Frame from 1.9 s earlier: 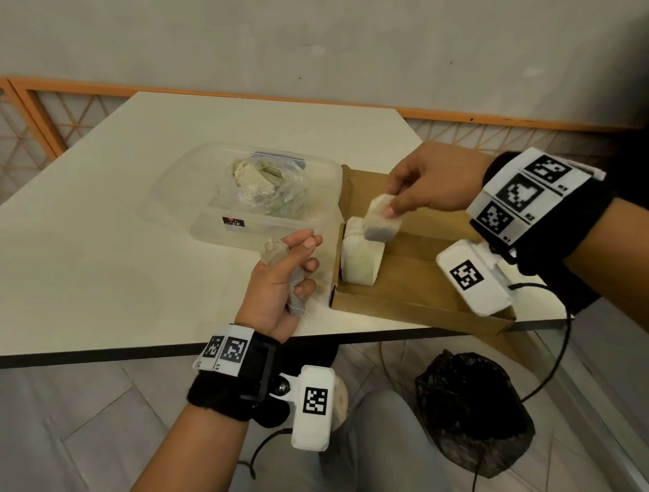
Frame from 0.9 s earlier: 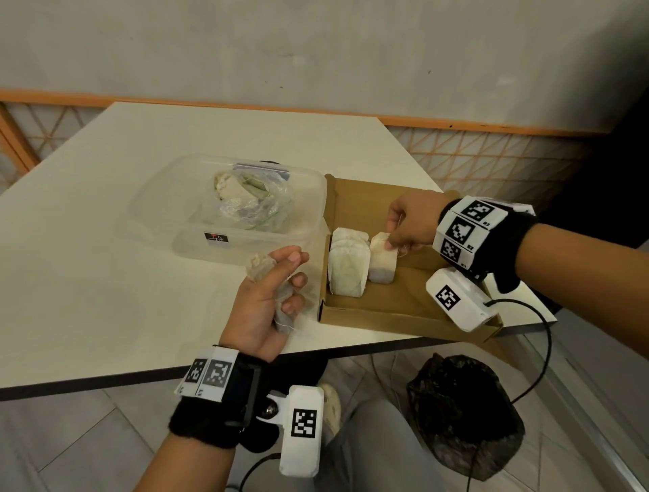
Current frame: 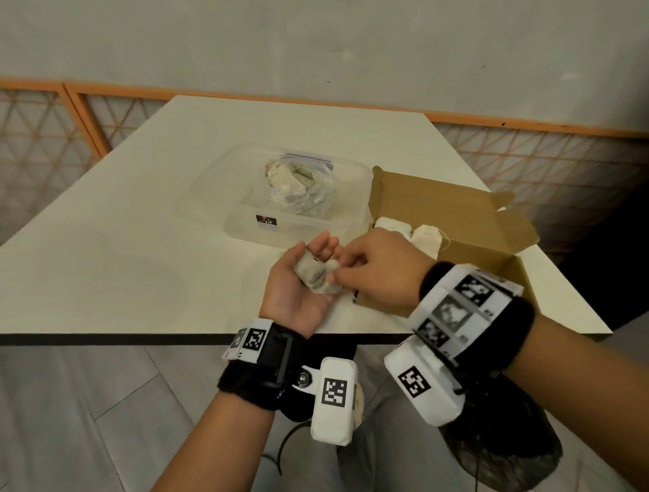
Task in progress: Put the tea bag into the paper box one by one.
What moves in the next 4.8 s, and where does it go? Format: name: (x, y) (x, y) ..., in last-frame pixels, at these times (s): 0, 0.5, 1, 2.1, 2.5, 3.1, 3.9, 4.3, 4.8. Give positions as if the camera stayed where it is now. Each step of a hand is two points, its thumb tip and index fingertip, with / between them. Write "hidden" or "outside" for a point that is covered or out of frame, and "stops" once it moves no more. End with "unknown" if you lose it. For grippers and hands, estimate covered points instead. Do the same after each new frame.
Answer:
pair of white tea bags: (317, 273) (361, 238) (398, 233) (420, 211) (419, 216) (428, 207) (438, 214) stops
left hand: (309, 242)/(331, 235) (337, 225)/(344, 238) (361, 208)/(379, 215) (431, 215)/(433, 212) (404, 226)/(416, 233) (416, 225)/(427, 220) (425, 221)/(421, 212) (425, 213)/(433, 211) (431, 209)/(425, 210)
right hand: (330, 274)/(346, 282) (366, 249)/(375, 243) (396, 210)/(398, 208) (422, 211)/(419, 191) (428, 199)/(428, 199) (448, 185)/(453, 179) (457, 185)/(442, 192) (461, 195)/(450, 196) (456, 189)/(443, 196)

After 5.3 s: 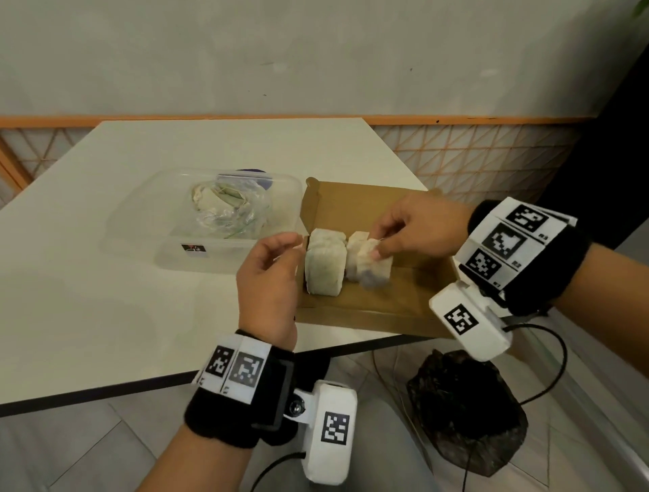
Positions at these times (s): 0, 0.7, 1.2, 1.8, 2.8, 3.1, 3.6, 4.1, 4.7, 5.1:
pair of white tea bags: (374, 264) (358, 270) (361, 270) (363, 261) (378, 258) (372, 263) (379, 271) (359, 270) (356, 275) (356, 275)
left hand: (302, 246)/(297, 234) (303, 271)/(296, 248) (345, 254)/(359, 253) (348, 260)/(359, 242) (379, 244)/(371, 253) (368, 257)/(362, 254) (314, 268)/(309, 247) (308, 286)/(295, 258) (301, 271)/(294, 255) (302, 273)/(296, 252)
right hand: (367, 253)/(364, 249) (375, 259)/(380, 248) (360, 270)/(370, 262) (370, 253)/(373, 253) (378, 245)/(381, 245) (370, 257)/(382, 205) (367, 262)/(365, 255) (361, 260)/(357, 253) (376, 238)/(374, 236) (367, 278)/(356, 269)

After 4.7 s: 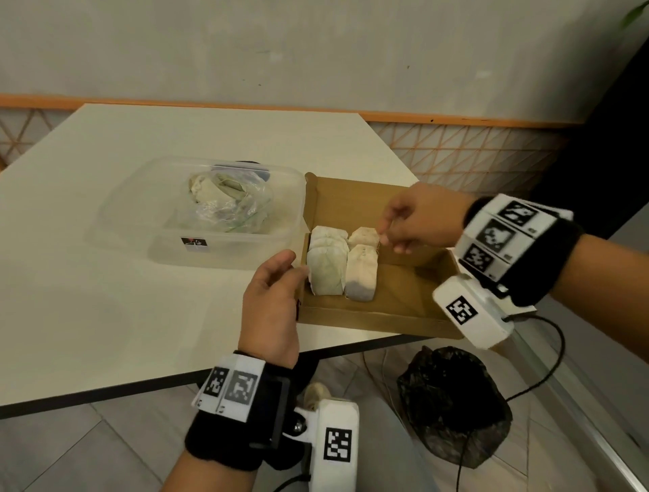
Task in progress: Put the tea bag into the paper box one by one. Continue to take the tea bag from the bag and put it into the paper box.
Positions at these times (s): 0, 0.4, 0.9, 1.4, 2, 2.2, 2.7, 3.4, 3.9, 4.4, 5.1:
bunch of tea bags: (217, 193) (217, 193) (217, 193) (217, 193) (217, 193) (217, 193) (217, 193) (244, 187) (262, 128) (320, 177) (324, 226)
left hand: (306, 268)/(298, 251) (306, 270)/(301, 248) (306, 270)/(302, 248) (305, 270)/(302, 251) (299, 271)/(296, 257) (238, 226)/(238, 216) (189, 167)/(183, 178) (200, 161)/(208, 178) (195, 159)/(196, 160) (271, 133)/(322, 149) (327, 198)/(333, 187)
right hand: (383, 235)/(380, 233) (373, 276)/(361, 267) (373, 266)/(369, 244) (366, 276)/(372, 271) (376, 257)/(381, 258) (357, 208)/(356, 204) (206, 187)/(226, 182) (235, 193)/(223, 170) (255, 128)/(246, 107) (317, 171)/(303, 147) (364, 206)/(354, 187)

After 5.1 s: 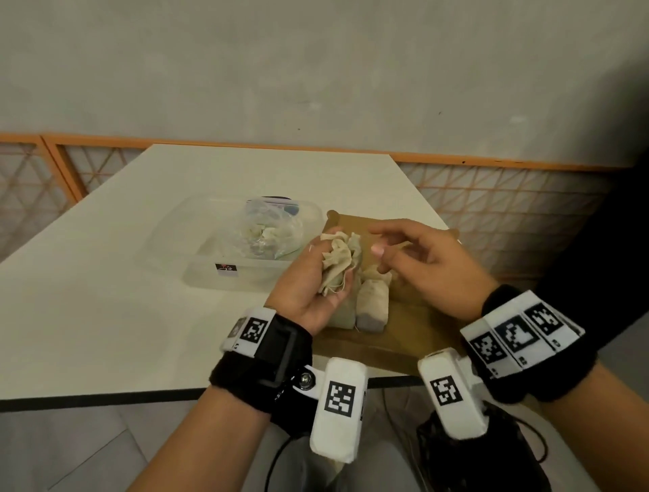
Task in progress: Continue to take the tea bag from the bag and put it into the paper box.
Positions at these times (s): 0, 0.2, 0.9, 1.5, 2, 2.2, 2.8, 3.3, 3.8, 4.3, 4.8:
bunch of tea bags: (339, 262) (344, 280) (360, 301) (359, 303) (315, 288) (283, 298) (292, 310) (294, 306) (296, 300) (295, 302) (289, 302)
white tea bag: hidden hidden (398, 275) (402, 278) (389, 270) (369, 286) (342, 278) stops
white tea bag: hidden hidden hidden hidden hidden hidden hidden hidden hidden (305, 278) (320, 276)
left hand: (340, 237)/(347, 227) (351, 259)/(355, 244) (385, 286)/(398, 272) (381, 290)/(396, 280) (344, 268)/(351, 259) (296, 272)/(312, 271) (293, 283)/(306, 285) (288, 281)/(298, 275) (282, 274)/(308, 271) (292, 286)/(296, 276) (294, 284)/(286, 282)
right hand: (371, 248)/(364, 229) (360, 269)/(360, 263) (411, 265)/(405, 268) (417, 263)/(412, 261) (395, 261)/(396, 260) (370, 279)/(369, 275) (347, 286)/(349, 273) (332, 301)/(323, 284) (300, 282)/(291, 277) (298, 268)/(300, 269) (323, 266)/(317, 255)

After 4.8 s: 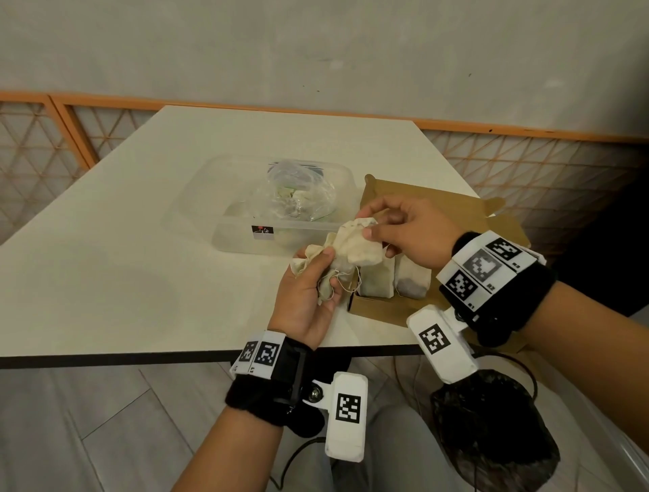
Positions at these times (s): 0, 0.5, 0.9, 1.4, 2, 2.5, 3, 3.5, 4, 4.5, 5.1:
bunch of tea bags: (320, 269) (320, 267) (319, 268) (320, 267) (315, 263) (317, 260) (351, 242) (395, 232) (406, 235) (390, 235) (333, 272)
white tea bag: (360, 241) (374, 244) (375, 241) (385, 245) (352, 247) (427, 227) (440, 235) (451, 236) (456, 243) (463, 238) (463, 264)
left hand: (332, 249)/(324, 247) (328, 249)/(323, 243) (327, 250)/(329, 242) (333, 246)/(329, 237) (330, 247)/(320, 249) (324, 244)/(316, 247) (372, 222)/(355, 227) (411, 212)/(409, 219) (430, 218)/(414, 230) (410, 223)/(414, 223) (344, 245)/(349, 244)
right hand: (363, 231)/(358, 219) (370, 234)/(365, 220) (372, 227)/(364, 223) (387, 234)/(386, 232) (337, 225)/(341, 239) (414, 222)/(413, 216) (427, 233)/(426, 214) (433, 227)/(434, 216) (430, 229)/(420, 204) (445, 222)/(445, 215) (449, 249)/(449, 247)

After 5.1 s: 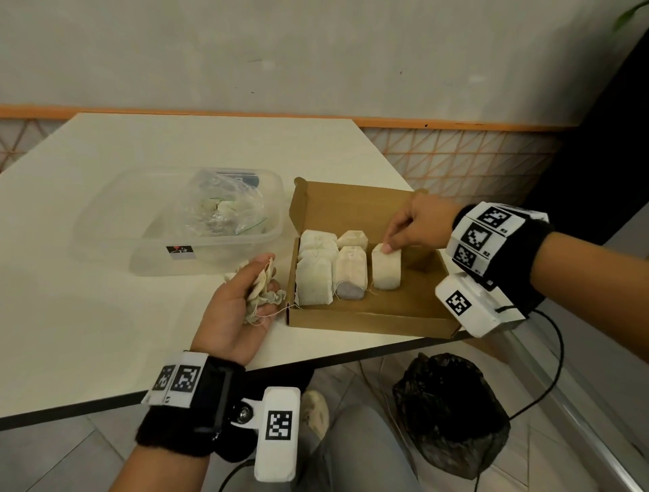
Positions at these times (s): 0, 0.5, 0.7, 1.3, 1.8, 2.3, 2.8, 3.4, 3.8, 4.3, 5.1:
bunch of tea bags: (260, 288) (259, 287) (260, 283) (265, 285) (264, 287) (253, 276) (260, 283) (257, 280) (234, 291) (233, 291) (247, 284)
white tea bag: (386, 267) (380, 257) (369, 258) stops
white tea bag: hidden hidden hidden (288, 266) (294, 267) (310, 237) (291, 262) (296, 255) (317, 246) (325, 242) (263, 242)
left hand: (269, 259)/(276, 257) (266, 259)/(274, 258) (256, 258)/(267, 259) (256, 256)/(274, 250) (292, 270)/(287, 269) (260, 256)/(251, 264) (274, 255)/(282, 258) (286, 265)/(281, 262) (218, 245)/(229, 264) (222, 252)/(226, 265) (257, 251)/(264, 245)
right hand: (380, 249)/(380, 247) (382, 238)/(387, 231) (355, 230)/(358, 225) (291, 250)/(291, 252) (291, 246)/(293, 247) (321, 227)/(320, 229) (293, 248)/(294, 247) (282, 247)/(286, 234) (320, 240)/(318, 235) (326, 236)/(322, 232) (254, 297)/(263, 282)

